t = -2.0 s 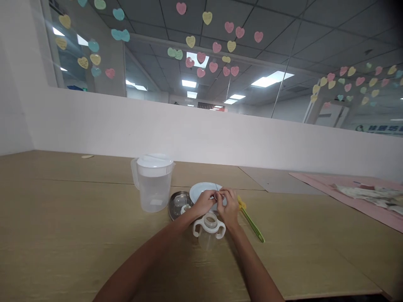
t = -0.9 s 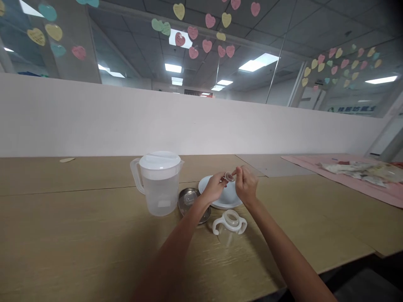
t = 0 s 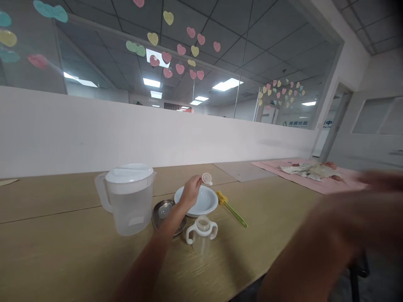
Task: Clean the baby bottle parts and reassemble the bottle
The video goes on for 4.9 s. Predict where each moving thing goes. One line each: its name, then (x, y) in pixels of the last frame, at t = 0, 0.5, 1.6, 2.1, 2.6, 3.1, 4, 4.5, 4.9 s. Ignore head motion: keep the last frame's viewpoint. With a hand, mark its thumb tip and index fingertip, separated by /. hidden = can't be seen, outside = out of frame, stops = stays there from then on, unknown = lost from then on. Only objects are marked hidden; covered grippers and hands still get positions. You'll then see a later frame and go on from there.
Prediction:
clear silicone nipple: (207, 179) (202, 188) (221, 191) hidden hidden hidden hidden (220, 215) (208, 213)
white screw collar ring: (176, 220) (176, 220) (176, 220) (176, 220) (174, 218) (210, 195) (220, 199) (214, 219) (206, 220)
left hand: (203, 177)/(206, 179) (197, 188)/(199, 191) (218, 197)/(218, 201) (184, 210)/(189, 209) (174, 208)/(177, 207) (209, 193)/(211, 196) (217, 202)/(219, 210) (208, 234)/(199, 210) (206, 233)/(197, 210)

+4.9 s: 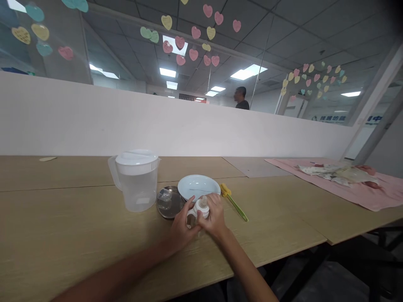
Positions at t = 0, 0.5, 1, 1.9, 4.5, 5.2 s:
clear silicone nipple: (204, 201) (203, 201) (202, 202) (199, 201) (199, 208) (199, 205)
right hand: (199, 210)/(200, 206) (195, 206)/(204, 211) (197, 219)/(193, 223) (199, 215)/(203, 199) (190, 216)/(192, 211) (192, 210)/(200, 206)

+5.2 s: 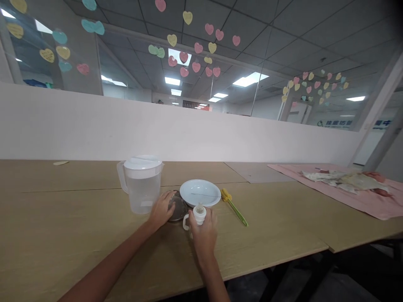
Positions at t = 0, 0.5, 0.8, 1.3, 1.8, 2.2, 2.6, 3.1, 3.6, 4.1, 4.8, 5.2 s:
clear dome bottle cap: (172, 201) (171, 201) (173, 199) (201, 204) (200, 206) (198, 206) hidden hidden hidden hidden hidden hidden
left hand: (173, 204)/(178, 194) (171, 206)/(177, 196) (177, 200)/(177, 195) (208, 208)/(207, 202) (207, 208)/(205, 203) (205, 209)/(205, 204) (207, 212)/(207, 200) unknown
right hand: (192, 212)/(200, 209) (192, 211)/(201, 209) (193, 211)/(200, 209) (199, 215)/(200, 209) (200, 214)/(213, 202) (200, 225)/(212, 199) (180, 189)/(189, 181) (178, 197)/(186, 196) (179, 196)/(187, 200) (188, 190)/(192, 196) (189, 195)/(188, 199) (192, 192)/(192, 203)

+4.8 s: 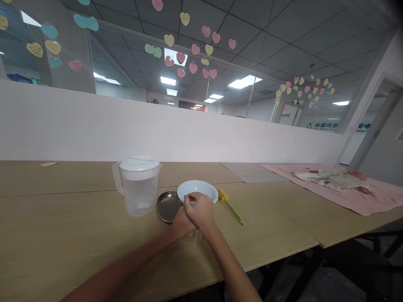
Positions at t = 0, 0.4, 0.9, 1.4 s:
clear dome bottle cap: hidden hidden (220, 175) (203, 198)
right hand: (187, 196)/(187, 200) (191, 193)/(191, 205) (225, 169)/(218, 170) (199, 195)/(199, 194)

